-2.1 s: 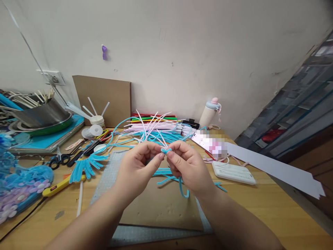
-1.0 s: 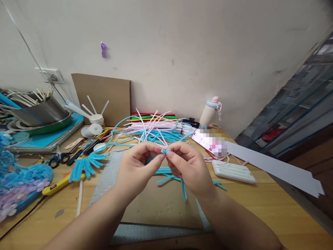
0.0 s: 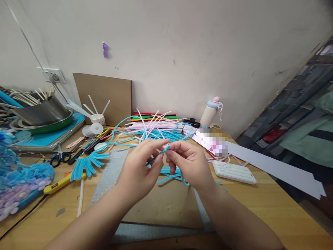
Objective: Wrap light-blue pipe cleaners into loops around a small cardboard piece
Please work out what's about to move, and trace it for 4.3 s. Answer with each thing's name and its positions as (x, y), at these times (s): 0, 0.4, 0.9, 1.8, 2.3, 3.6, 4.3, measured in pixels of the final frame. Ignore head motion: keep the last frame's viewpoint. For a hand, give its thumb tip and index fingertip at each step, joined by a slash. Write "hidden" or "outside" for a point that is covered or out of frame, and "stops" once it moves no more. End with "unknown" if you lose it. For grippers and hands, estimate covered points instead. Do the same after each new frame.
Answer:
long light-blue pipe cleaner strand: (156, 156) (162, 156) (162, 161) (163, 161) (124, 164) (132, 173) (119, 176)
light-blue pipe cleaner: (183, 179) (190, 181) (190, 184) (196, 202) (202, 225) (169, 213) outside
left hand: (161, 157)/(171, 146) (161, 161)/(174, 153) (159, 163)/(174, 156) (156, 160)/(162, 161) (153, 181)/(157, 185) (160, 214)/(160, 219) (159, 217)/(156, 224)
right hand: (167, 151)/(168, 154) (168, 159)/(167, 163) (169, 165)/(168, 165) (165, 161)/(167, 169) (166, 186)/(170, 187) (173, 218)/(178, 221) (167, 212)/(171, 216)

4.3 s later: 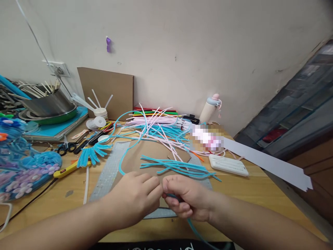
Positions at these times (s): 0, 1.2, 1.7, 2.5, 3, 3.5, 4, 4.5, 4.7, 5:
long light-blue pipe cleaner strand: (123, 160) (139, 158) (140, 155) (141, 162) (125, 166) (113, 199) (122, 200) (120, 207) (111, 175) (111, 176)
light-blue pipe cleaner: (191, 226) (166, 190) (176, 194) (166, 201) (167, 191) hidden hidden hidden hidden hidden
light-blue pipe cleaner: hidden hidden hidden hidden (164, 162) (164, 162) (167, 151) (167, 167) (169, 172) (184, 181)
left hand: (157, 193)/(154, 199) (154, 192)/(152, 197) (152, 185)/(150, 192) (156, 201)/(155, 209) (158, 180)/(161, 175) (137, 149)/(138, 160) (143, 157)/(144, 164) (151, 158)/(151, 155) (161, 167)/(158, 167) (164, 170)/(161, 170)
right hand: (163, 191)/(167, 193) (169, 193)/(175, 199) (166, 181)/(164, 193) (169, 205)/(172, 209) (170, 196)/(163, 201) (162, 166)/(161, 164) (172, 156)/(167, 153) (176, 172)/(170, 172) (168, 177)/(163, 172) (167, 171)/(166, 174)

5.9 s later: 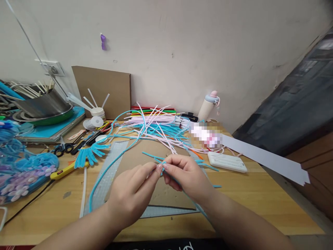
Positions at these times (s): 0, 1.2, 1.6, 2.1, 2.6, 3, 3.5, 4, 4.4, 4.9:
long light-blue pipe cleaner strand: (101, 176) (100, 177) (99, 177) (96, 178) (98, 177) (98, 178) (99, 177) (103, 181) (103, 183) (89, 171)
light-blue pipe cleaner: (198, 206) (195, 207) (195, 207) (196, 217) (192, 174) (175, 202) (160, 188) (169, 200) (219, 238) (204, 234)
left hand: (152, 180)/(161, 172) (154, 176)/(162, 174) (154, 176)/(161, 175) (150, 187)/(158, 184) (159, 212)/(150, 220) (154, 197)/(154, 201) (150, 191)/(150, 197) (163, 204)/(163, 204) (158, 202)/(166, 203) (154, 206)/(160, 213)
right hand: (162, 165)/(165, 175) (158, 177)/(164, 177) (157, 179)/(164, 180) (161, 185)/(165, 190) (166, 217)/(172, 226) (162, 195)/(167, 194) (161, 191)/(165, 191) (177, 205)/(181, 208) (174, 202)/(175, 209) (170, 209)/(173, 208)

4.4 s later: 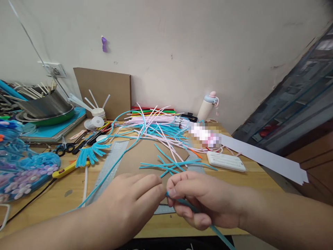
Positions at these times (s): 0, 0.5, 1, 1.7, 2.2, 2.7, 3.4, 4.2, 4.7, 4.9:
long light-blue pipe cleaner strand: (104, 179) (90, 168) (96, 159) (160, 145) (157, 154) (155, 155) (151, 156) (144, 207) (107, 216) (140, 212)
light-blue pipe cleaner: (211, 226) (199, 225) (164, 183) (167, 189) (199, 211) (195, 214) (204, 162) (167, 167) (174, 150) (158, 153)
left hand: (157, 198)/(164, 199) (153, 202)/(159, 209) (150, 191)/(155, 196) (157, 192)/(163, 195) (153, 193)/(158, 192) (155, 194)/(158, 201) (163, 194)/(160, 200) (145, 169)/(144, 174) (138, 178)/(145, 162) (154, 157)/(154, 142)
right hand: (171, 198)/(172, 204) (167, 205)/(171, 204) (164, 193)/(166, 193) (166, 193)/(173, 198) (167, 192)/(169, 193) (167, 197)/(166, 196) (169, 192)/(170, 196) (171, 174)/(168, 173) (169, 165)/(160, 160) (153, 181)/(145, 177)

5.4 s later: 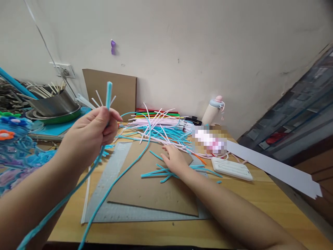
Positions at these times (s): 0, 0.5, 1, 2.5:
long light-blue pipe cleaner strand: (68, 198) (94, 209) (102, 226) (97, 234)
light-blue pipe cleaner: (101, 151) (129, 168) hidden hidden
light-blue pipe cleaner: (161, 159) (164, 146) (172, 160) (186, 193)
left hand: (115, 114)/(124, 123) (148, 156)/(147, 165) (163, 158)/(164, 157) (158, 173)/(165, 169)
right hand: (163, 157)/(161, 150) (165, 151)/(161, 149) (170, 163)/(165, 164) (167, 159)/(169, 165)

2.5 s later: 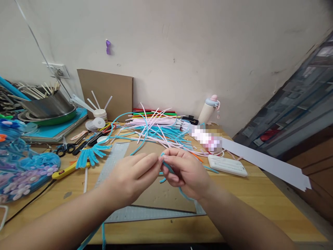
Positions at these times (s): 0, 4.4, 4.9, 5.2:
long light-blue pipe cleaner strand: (94, 233) (126, 218) (126, 218) (128, 214)
light-blue pipe cleaner: (181, 189) (165, 204) (166, 204) (167, 200)
right hand: (163, 157)/(165, 163) (172, 213)/(172, 219) (172, 212)/(173, 220) (171, 208)/(172, 212)

